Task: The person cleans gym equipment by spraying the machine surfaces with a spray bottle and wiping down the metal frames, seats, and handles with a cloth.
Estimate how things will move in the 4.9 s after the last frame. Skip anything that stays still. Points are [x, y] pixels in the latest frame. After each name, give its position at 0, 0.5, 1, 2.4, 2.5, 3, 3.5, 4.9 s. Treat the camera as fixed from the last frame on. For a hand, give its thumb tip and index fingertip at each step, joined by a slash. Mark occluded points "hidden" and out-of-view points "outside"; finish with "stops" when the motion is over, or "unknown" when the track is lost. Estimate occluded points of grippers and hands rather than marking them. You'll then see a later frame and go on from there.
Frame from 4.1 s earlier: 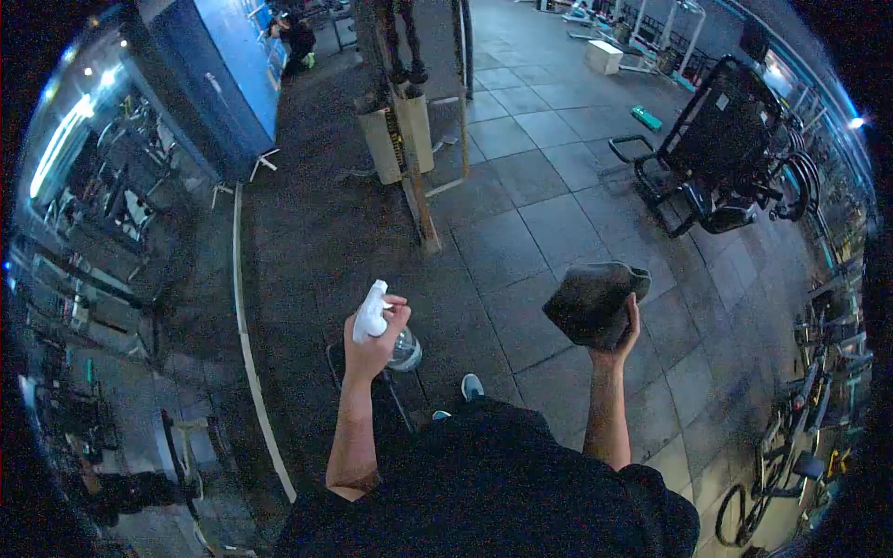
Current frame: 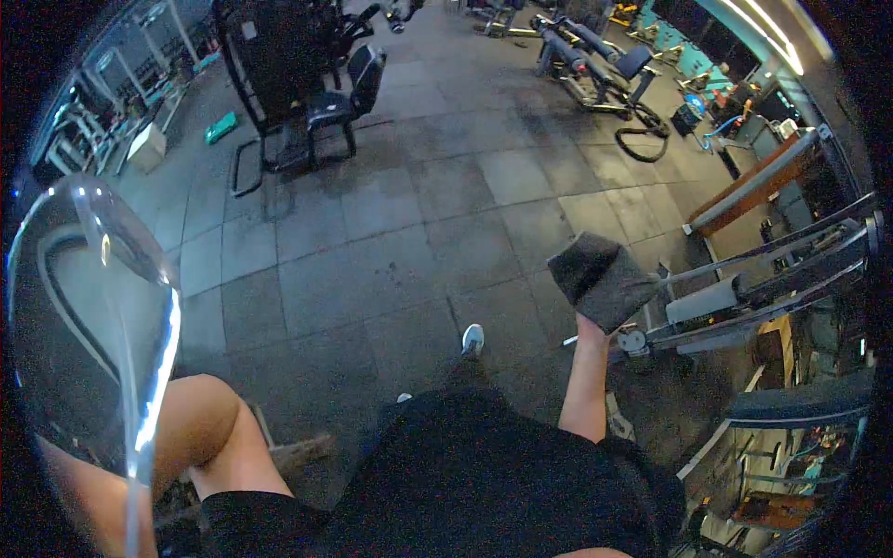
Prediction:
clear spray bottle with white trigger: [98, 300] [500, 45] [476, 172] [660, 139] [659, 138] [679, 142] [721, 169] [767, 237]
dark grey cleaning cloth: hidden hidden [686, 255] [741, 242] [745, 246] [746, 240] [744, 234] [735, 255]
left hand: [321, 518]/[282, 474] [536, 125]/[529, 78] [485, 156]/[484, 153] [666, 142]/[667, 142] [667, 140]/[668, 140] [685, 147]/[685, 148] [726, 175]/[726, 177] [767, 243]/[769, 246]

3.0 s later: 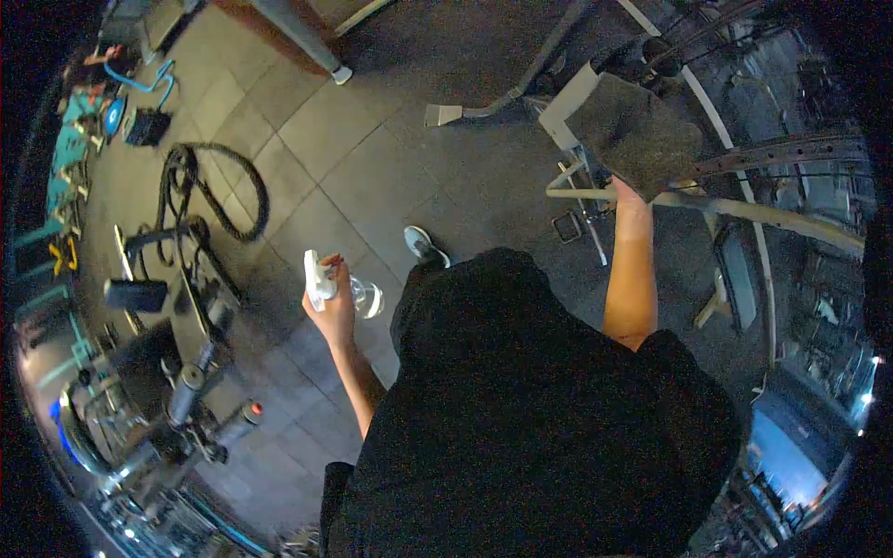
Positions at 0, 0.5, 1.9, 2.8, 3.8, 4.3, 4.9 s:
clear spray bottle with white trigger: [346, 292] [301, 112] outside outside outside outside outside
dark grey cleaning cloth: [635, 135] [579, 98] [488, 34] outside outside [524, 4] outside
left hand: [342, 265]/[336, 259] [310, 89]/[310, 84] outside outside outside outside outside
right hand: [680, 134]/[663, 99] [620, 90]/[617, 68] [505, 30]/[499, 29] outside outside/[534, 4] [535, 2]/[541, 16] outside

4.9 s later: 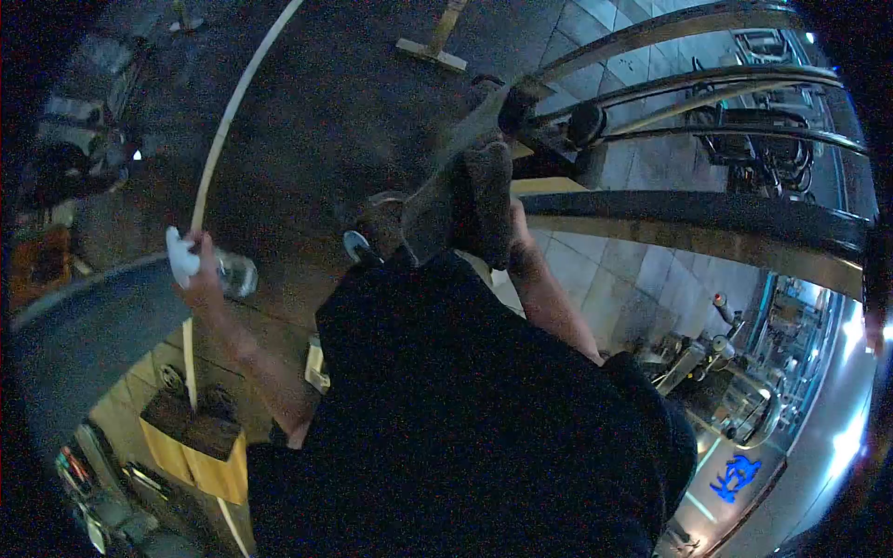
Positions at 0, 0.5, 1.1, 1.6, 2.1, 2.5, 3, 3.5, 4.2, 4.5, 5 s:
clear spray bottle with white trigger: [216, 268] [221, 222] [206, 101] [265, 29] [271, 32] [255, 26] [218, 117] [219, 225] [262, 329] [259, 399] [242, 437]
dark grey cleaning cloth: [460, 198] [371, 160] hidden hidden hidden hidden hidden hidden hidden hidden hidden
left hand: [201, 235]/[185, 227] [225, 191]/[221, 184] [220, 74]/[221, 68] [290, 19]/[296, 14] [296, 30]/[304, 27] [278, 24]/[287, 23] [243, 120]/[258, 113] [248, 249]/[258, 246] [269, 357]/[282, 357] [266, 421]/[278, 420] [254, 456]/[265, 455]
right hand: [496, 189]/[470, 181] [401, 131]/[370, 130] unknown

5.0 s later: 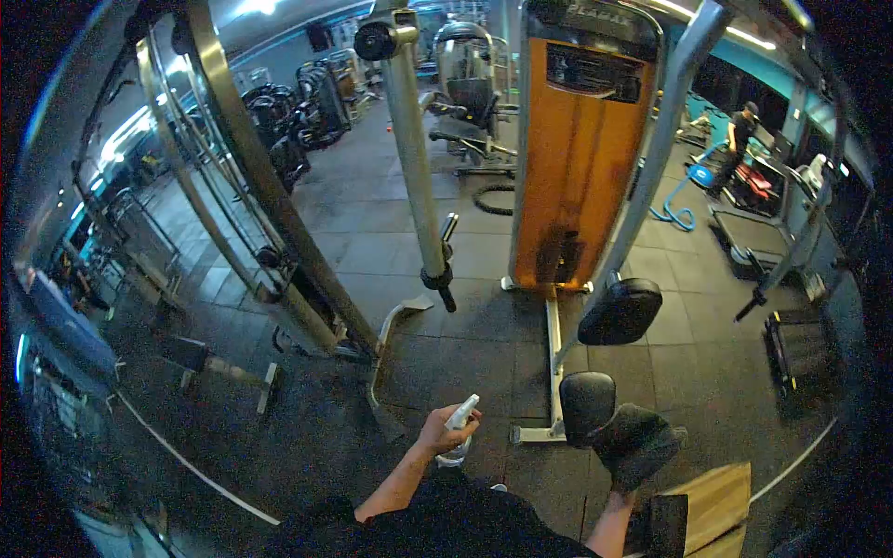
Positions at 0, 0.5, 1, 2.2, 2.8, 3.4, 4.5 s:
clear spray bottle with white trigger: [455, 434] [428, 409] [367, 391] [282, 382] [275, 388] [258, 330] [214, 291]
dark grey cleaning cloth: hidden hidden hidden [351, 380] [283, 413] [260, 354] [209, 310]
left hand: [476, 424]/[475, 414] [443, 396]/[442, 388] [377, 374]/[374, 366] [288, 363]/[286, 357] [88, 362]/[66, 345] [75, 325]/[58, 305] [87, 267]/[80, 253]

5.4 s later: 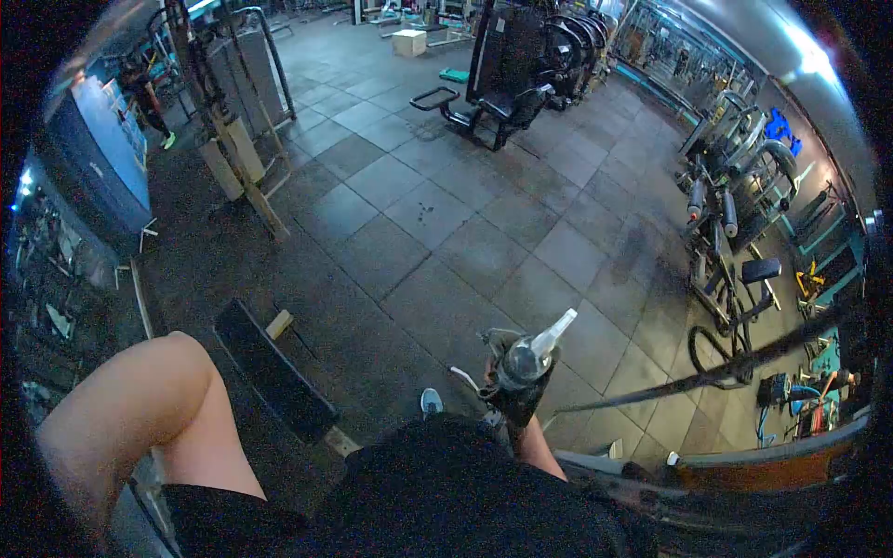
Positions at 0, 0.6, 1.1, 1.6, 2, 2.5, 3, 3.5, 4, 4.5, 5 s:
clear spray bottle with white trigger: [530, 354] [530, 285] [491, 200] [468, 172] [453, 97] [448, 75] [427, 81] [451, 92] [469, 112] [469, 115] [478, 114]
dark grey cleaning cloth: [513, 391] [515, 317] [467, 223] [457, 190] [464, 141] [465, 110] [486, 118] [496, 105] [509, 115] [485, 112] [478, 111]
right hand: [543, 361]/[502, 356] [554, 286]/[517, 274] [496, 208]/[473, 196] [488, 174]/[466, 167] [471, 130]/[459, 132] [481, 101]/[468, 105] [506, 114]/[499, 117] [516, 104]/[511, 104] [525, 110]/[524, 116] [503, 107]/[500, 116] [496, 106]/[493, 115]

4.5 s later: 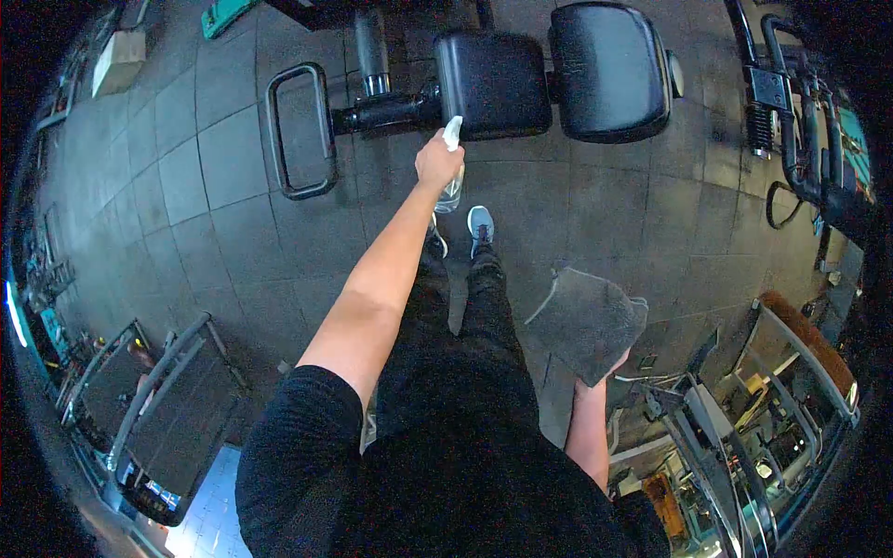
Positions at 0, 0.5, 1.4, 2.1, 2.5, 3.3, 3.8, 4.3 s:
clear spray bottle with white trigger: [449, 170] [460, 149] [428, 171] [410, 155] [414, 156] [409, 160] stops
dark grey cleaning cloth: [587, 324] [565, 314] [463, 38] [482, 77] [496, 32] [522, 22] [522, 98] [457, 28]
left hand: [460, 149]/[451, 136] [473, 127]/[465, 113] [430, 157]/[426, 151] [408, 142]/[398, 131] [413, 143]/[405, 132] [410, 148]/[399, 136] stops
right hand: [634, 334]/[616, 302] [614, 321]/[594, 291] [425, 47]/[454, 11] [446, 89]/[473, 52] [463, 35]/[482, 10] [493, 9]/outside [492, 98]/[516, 75] [433, 47]/[427, 21]

